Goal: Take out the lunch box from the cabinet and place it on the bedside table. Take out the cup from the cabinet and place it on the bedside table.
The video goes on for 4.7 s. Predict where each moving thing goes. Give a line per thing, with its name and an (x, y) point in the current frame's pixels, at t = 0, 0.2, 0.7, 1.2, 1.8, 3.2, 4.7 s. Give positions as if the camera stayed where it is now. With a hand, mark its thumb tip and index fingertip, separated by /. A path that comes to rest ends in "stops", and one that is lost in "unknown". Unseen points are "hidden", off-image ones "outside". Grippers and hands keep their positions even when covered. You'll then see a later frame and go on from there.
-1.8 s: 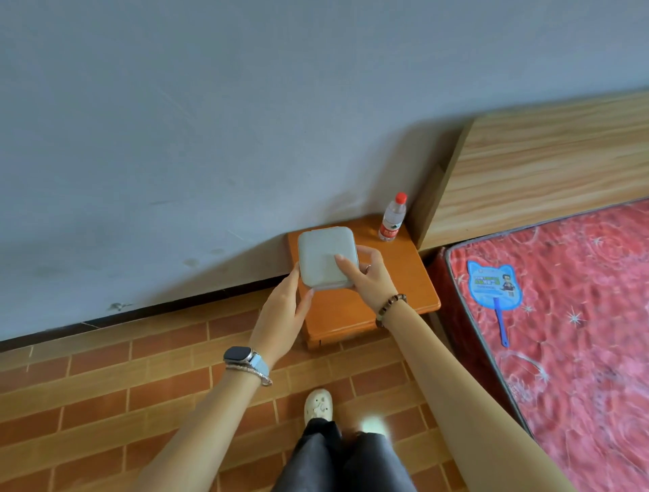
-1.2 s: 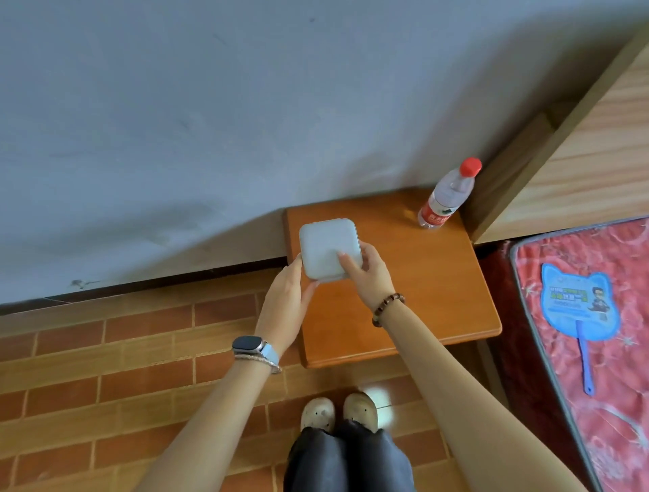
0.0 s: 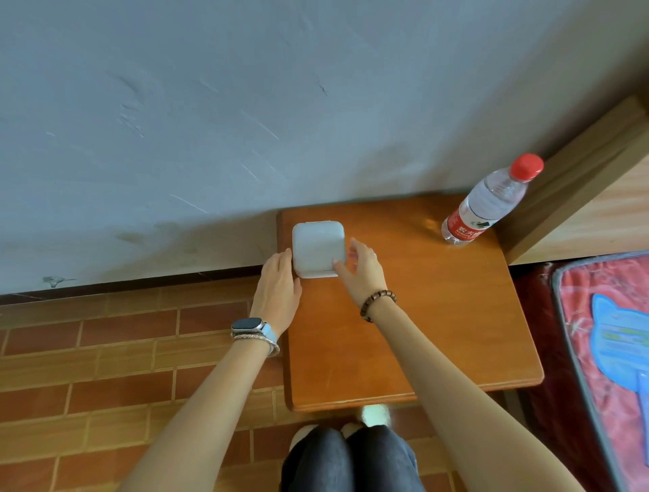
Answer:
left hand: (298, 277)/(291, 249) (282, 274)/(275, 247) (128, 328)/(140, 308) outside unknown
right hand: (337, 260)/(351, 240) (345, 252)/(351, 235) (349, 274)/(337, 246) (163, 353)/(177, 293) unknown

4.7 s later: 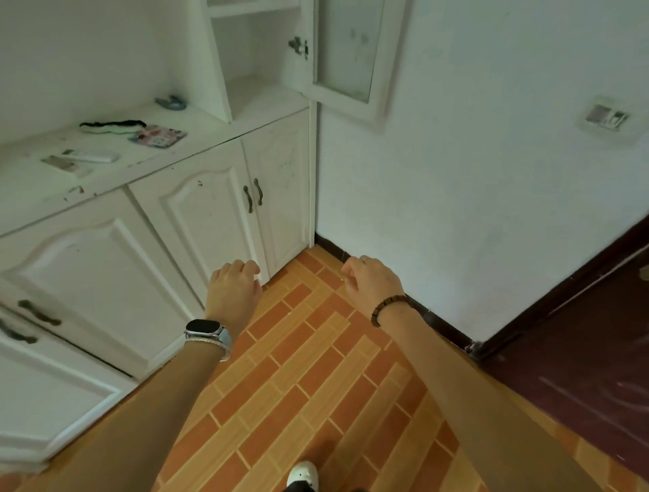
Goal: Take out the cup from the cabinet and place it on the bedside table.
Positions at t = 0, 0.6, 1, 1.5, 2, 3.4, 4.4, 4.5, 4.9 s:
stack of disposable cups: hidden hidden outside outside outside outside (210, 58) (207, 78) (194, 160)
left hand: (253, 281)/(254, 272) (269, 208)/(268, 204) (284, 174)/(283, 170) (267, 119)/(267, 115) (258, 40)/(259, 35) outside (232, 86)/(215, 71) (230, 102)/(212, 93) (232, 180)/(209, 177)
right hand: (349, 273)/(345, 266) (344, 196)/(339, 194) (343, 162)/(339, 159) (311, 113)/(308, 111) (293, 35)/(291, 30) outside (216, 54)/(209, 36) (214, 76)/(206, 57) (211, 162)/(190, 140)

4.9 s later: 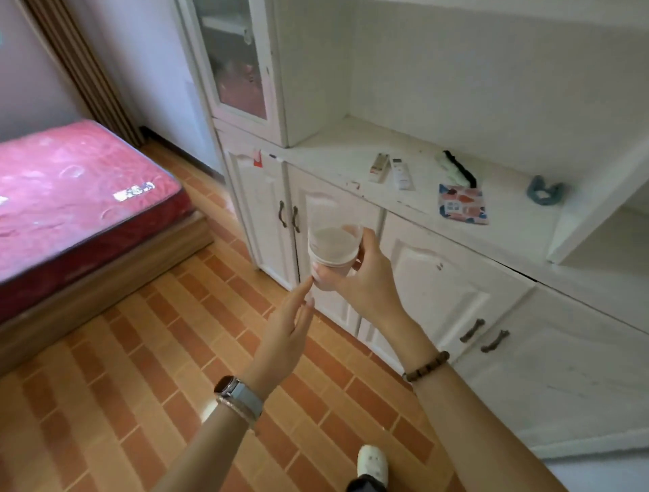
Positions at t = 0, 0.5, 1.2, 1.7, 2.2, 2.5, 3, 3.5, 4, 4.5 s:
stack of disposable cups: (334, 250) (194, 255) (41, 320) outside outside outside outside outside outside outside
left hand: (316, 300)/(319, 273) (198, 313)/(190, 288) (67, 373)/(53, 354) outside outside outside outside outside outside outside
right hand: (315, 267)/(340, 233) (176, 284)/(196, 237) (32, 355)/(33, 304) outside outside outside outside outside outside outside

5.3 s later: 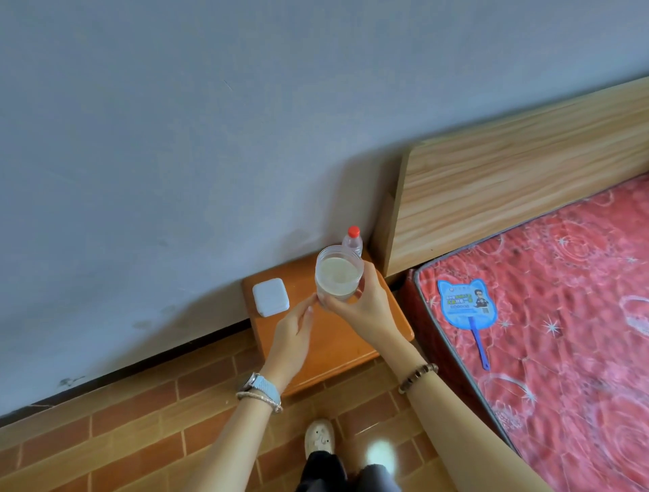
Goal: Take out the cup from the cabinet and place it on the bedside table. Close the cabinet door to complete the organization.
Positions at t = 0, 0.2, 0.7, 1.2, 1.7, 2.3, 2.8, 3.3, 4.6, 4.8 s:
stack of disposable cups: (339, 274) (338, 266) (327, 274) (318, 282) (315, 281) (311, 268) stops
left hand: (313, 305)/(319, 294) (313, 290)/(320, 277) (317, 296)/(313, 278) (312, 301)/(306, 284) (312, 299)/(307, 283) (311, 289)/(304, 272) (312, 290)/(306, 278) (292, 295)/(290, 287) (431, 338)/(436, 333) (484, 426)/(496, 427)
right hand: (319, 292)/(346, 260) (323, 278)/(344, 250) (316, 284)/(329, 262) (312, 294)/(322, 274) (321, 296)/(322, 275) (318, 285)/(321, 264) (328, 284)/(329, 270) (354, 274)/(352, 269) (516, 470)/(516, 456) outside

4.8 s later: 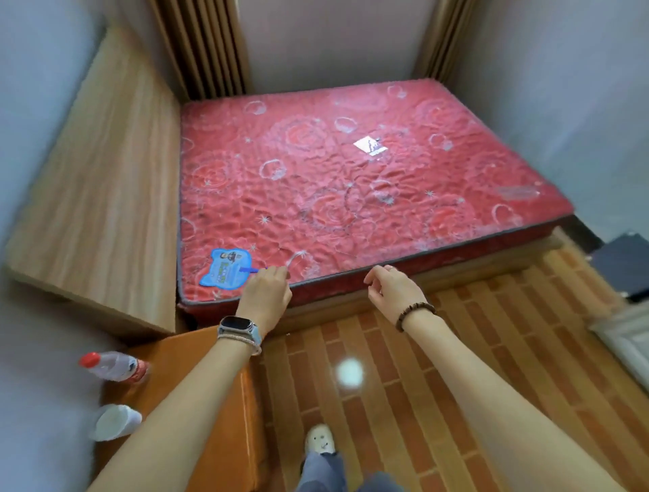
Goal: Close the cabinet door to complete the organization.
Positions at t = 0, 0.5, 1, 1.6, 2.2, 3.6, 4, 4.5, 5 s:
left hand: (280, 291)/(282, 283) (428, 345)/(430, 341) (643, 489)/(642, 485) outside outside outside unknown
right hand: (372, 285)/(368, 281) (557, 421)/(552, 413) outside outside outside unknown

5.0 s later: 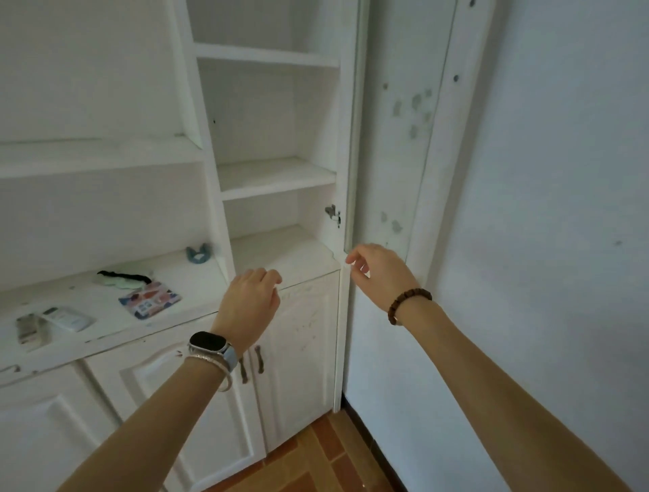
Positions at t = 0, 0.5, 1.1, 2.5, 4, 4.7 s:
white glass-paneled cabinet door: (408, 112) (408, 112) (408, 112) (368, 37) (273, 53) (272, 55)
left hand: (273, 289)/(277, 283) (338, 195)/(344, 194) (453, 142)/(467, 133) (374, 135)/(380, 128) (208, 137)/(210, 110) (208, 140)/(206, 110)
right hand: (355, 265)/(349, 261) (405, 136)/(397, 132) (523, 40)/(526, 26) (408, 40)/(392, 14) (212, 48)/(218, 44) (209, 48)/(215, 44)

